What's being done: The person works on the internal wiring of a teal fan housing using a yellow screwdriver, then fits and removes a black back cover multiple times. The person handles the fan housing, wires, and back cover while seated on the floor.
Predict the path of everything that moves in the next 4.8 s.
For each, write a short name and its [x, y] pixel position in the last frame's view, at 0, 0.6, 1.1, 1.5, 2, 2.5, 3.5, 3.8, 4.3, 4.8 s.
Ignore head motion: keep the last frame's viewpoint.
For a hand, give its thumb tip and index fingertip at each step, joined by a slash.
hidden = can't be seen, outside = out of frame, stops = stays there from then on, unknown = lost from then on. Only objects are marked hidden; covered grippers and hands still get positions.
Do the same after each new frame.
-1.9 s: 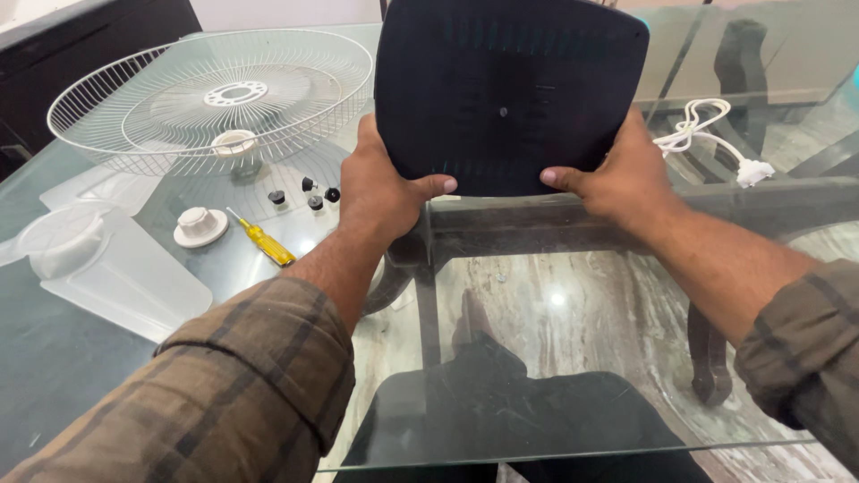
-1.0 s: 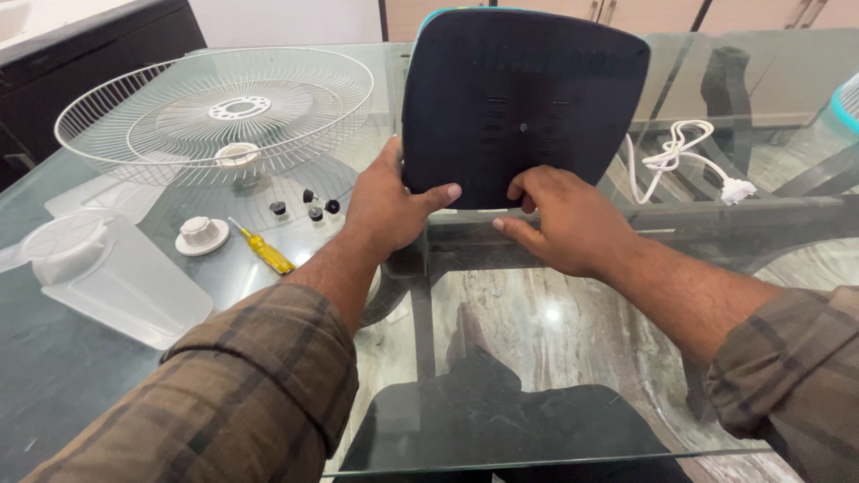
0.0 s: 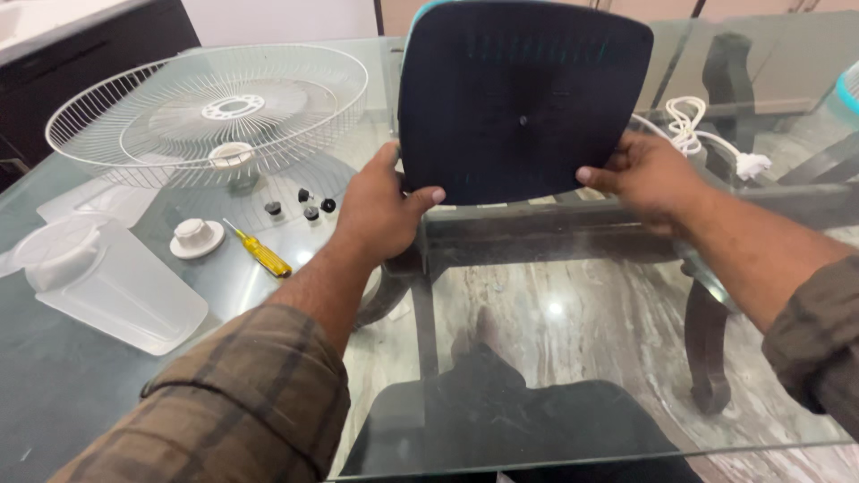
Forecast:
black back cover: [523, 103] [520, 100] [516, 104] [516, 107] [511, 108] [513, 111] [514, 105] [517, 106] [520, 136] [544, 190]
left hand: [442, 191]/[416, 148] [471, 198]/[397, 162] [472, 199]/[408, 163] [461, 88]/[400, 28] [449, 92]/[407, 34] [450, 95]/[402, 38] [449, 195]/[390, 123] [449, 199]/[384, 119] [413, 177]/[380, 147] [396, 188]/[387, 172]
right hand: [586, 172]/[587, 147] [573, 176]/[580, 161] [566, 150]/[585, 161] [563, 156]/[591, 172] [614, 119]/[640, 138] [580, 95]/[594, 50] [556, 169]/[625, 154] [561, 167]/[613, 159] [574, 187]/[582, 152] [619, 146]/[614, 142]

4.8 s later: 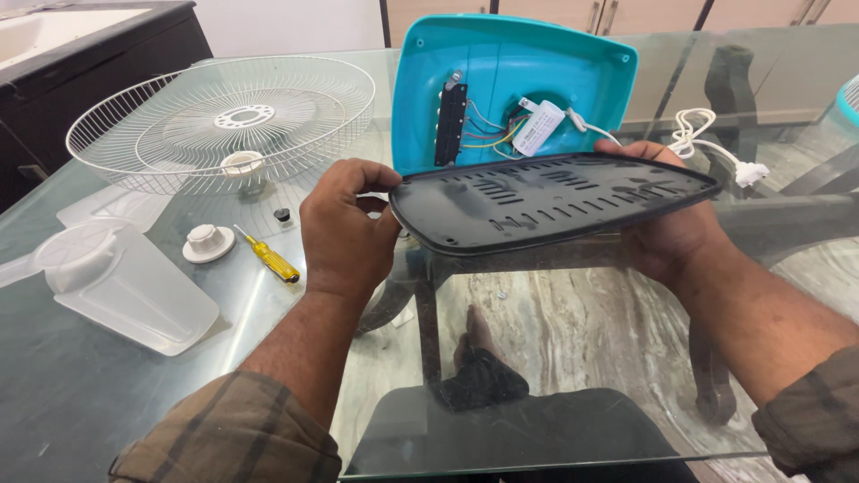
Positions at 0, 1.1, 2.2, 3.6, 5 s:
black back cover: [548, 199] [476, 159] [492, 159] [529, 107] [521, 117]
left hand: [402, 197]/[393, 181] [366, 169]/[371, 150] [382, 169]/[384, 155] [428, 153]/[389, 125] [425, 144]/[397, 119]
right hand: [622, 155]/[617, 151] [616, 137]/[664, 134] [562, 132]/[622, 94] [599, 156]/[630, 148] [602, 145]/[583, 175]

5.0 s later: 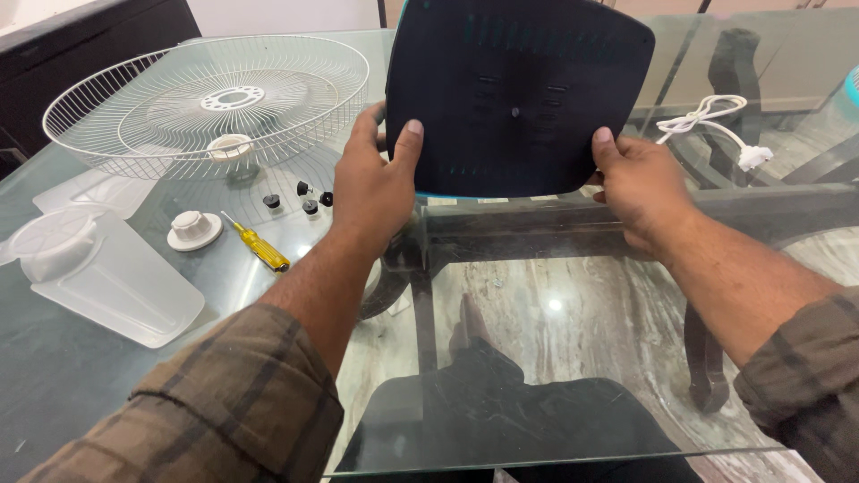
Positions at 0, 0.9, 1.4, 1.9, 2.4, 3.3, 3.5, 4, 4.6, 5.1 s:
black back cover: [515, 97] [510, 95] [520, 112] [654, 130] [836, 170] [786, 173] [775, 174] stops
yellow screwdriver: [258, 244] [258, 244] [258, 244] [258, 244] [258, 244] [258, 244] [258, 244] [271, 265] [395, 208] [530, 150]
left hand: [416, 126]/[388, 100] [414, 140]/[391, 114] [436, 170]/[380, 109] [532, 220]/[504, 171] [517, 215]/[501, 214] [352, 225]/[326, 194] [317, 261]/[301, 242] [297, 266]/[293, 249] [389, 229]/[389, 223] [529, 170]/[503, 173]
right hand: [598, 129]/[579, 159] [594, 129]/[573, 156] [587, 151]/[606, 158] [783, 120]/[731, 122] outside [706, 147]/[717, 143] [570, 194]/[575, 193] [550, 224]/[558, 229] [524, 209]/[510, 216] [528, 147]/[513, 141]

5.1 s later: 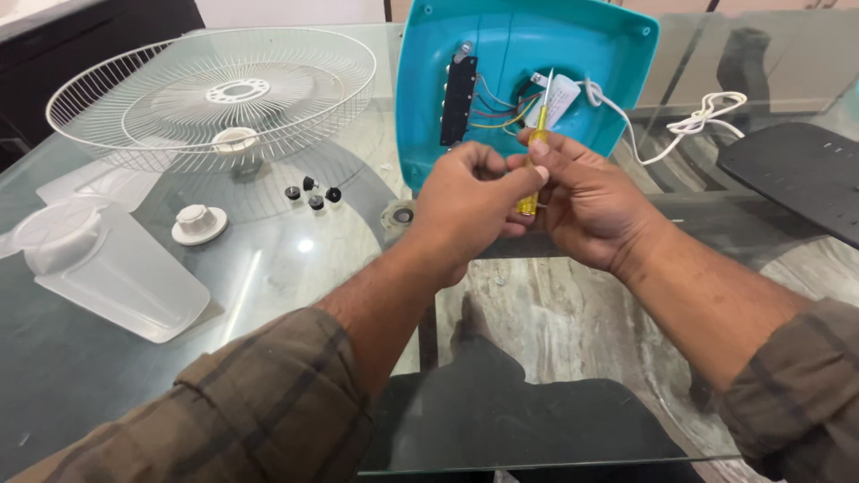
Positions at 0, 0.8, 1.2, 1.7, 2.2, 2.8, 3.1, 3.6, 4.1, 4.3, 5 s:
yellow screwdriver: [537, 150] [528, 153] [527, 151] [531, 153] [531, 143] [535, 154] [535, 153] [539, 149] [548, 133] [532, 132] [550, 133]
left hand: [535, 171]/[506, 174] [536, 202]/[514, 190] [540, 202]/[516, 191] [557, 204]/[517, 180] [553, 188]/[499, 155] [563, 212]/[495, 164] [562, 212]/[495, 161] [566, 207]/[497, 159] [564, 183]/[516, 211] [566, 150]/[524, 224] [441, 79]/[375, 65]
right hand: [532, 147]/[516, 141] [543, 145]/[518, 145] [544, 145]/[519, 144] [546, 139]/[525, 148] [553, 139]/[511, 148] [558, 144]/[516, 145] [558, 145]/[512, 142] [563, 139]/[516, 140] [564, 115]/[532, 139] [549, 115]/[521, 131] [554, 107]/[517, 120]

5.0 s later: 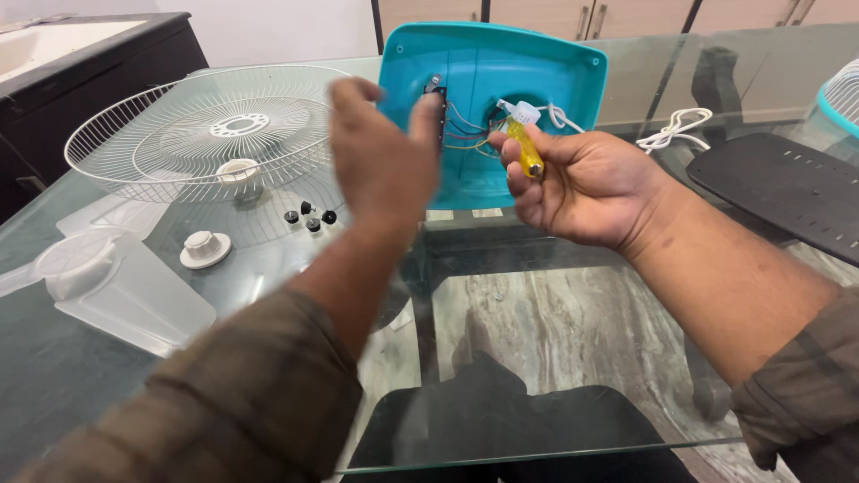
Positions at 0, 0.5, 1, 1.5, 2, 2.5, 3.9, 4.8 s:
yellow screwdriver: [523, 146] [527, 153] [537, 154] [539, 155] [538, 140] [545, 147] [551, 130] [546, 136]
left hand: [431, 101]/[373, 90] [383, 149]/[398, 100] [392, 155]/[394, 97] [550, 204]/[515, 158] [557, 176]/[499, 136] [399, 151]/[371, 107] [384, 156]/[399, 106] [398, 160]/[387, 106]
right hand: [532, 124]/[499, 136] [532, 128]/[520, 148] [517, 156]/[529, 160] [512, 133]/[528, 149] [565, 137]/[527, 149] [564, 143]/[535, 154] [549, 121]/[553, 133] [552, 164]/[560, 133]

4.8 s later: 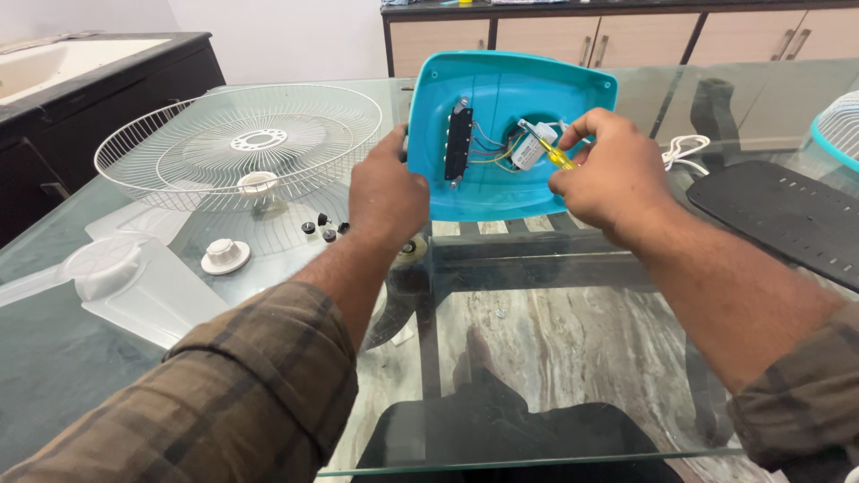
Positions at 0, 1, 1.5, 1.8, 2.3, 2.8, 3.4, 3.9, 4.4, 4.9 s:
yellow screwdriver: [554, 154] [538, 181] [542, 179] [555, 163] [565, 156] [571, 140] [575, 165] [606, 156] [576, 165] [582, 168]
white cylindrical capacitor: [533, 146] [533, 146] [533, 146] [551, 131] [548, 133] [547, 134] [549, 136] [552, 162] [519, 194] [536, 188]
left hand: [414, 174]/[405, 124] [532, 142]/[537, 148] [538, 139]/[538, 142] [535, 126]/[538, 140] [523, 119]/[527, 127] [522, 117]/[526, 127] [527, 123]/[526, 130] [538, 149]/[536, 163] [519, 192]/[519, 203] [525, 208]/[523, 209]
right hand: [560, 181]/[567, 152] [558, 175]/[533, 183] [561, 185]/[538, 193] [566, 169]/[559, 180] [557, 173]/[585, 151] [571, 151]/[582, 147] [565, 173]/[574, 149] [546, 195]/[576, 166] [539, 185]/[551, 187] [540, 190]/[558, 190]

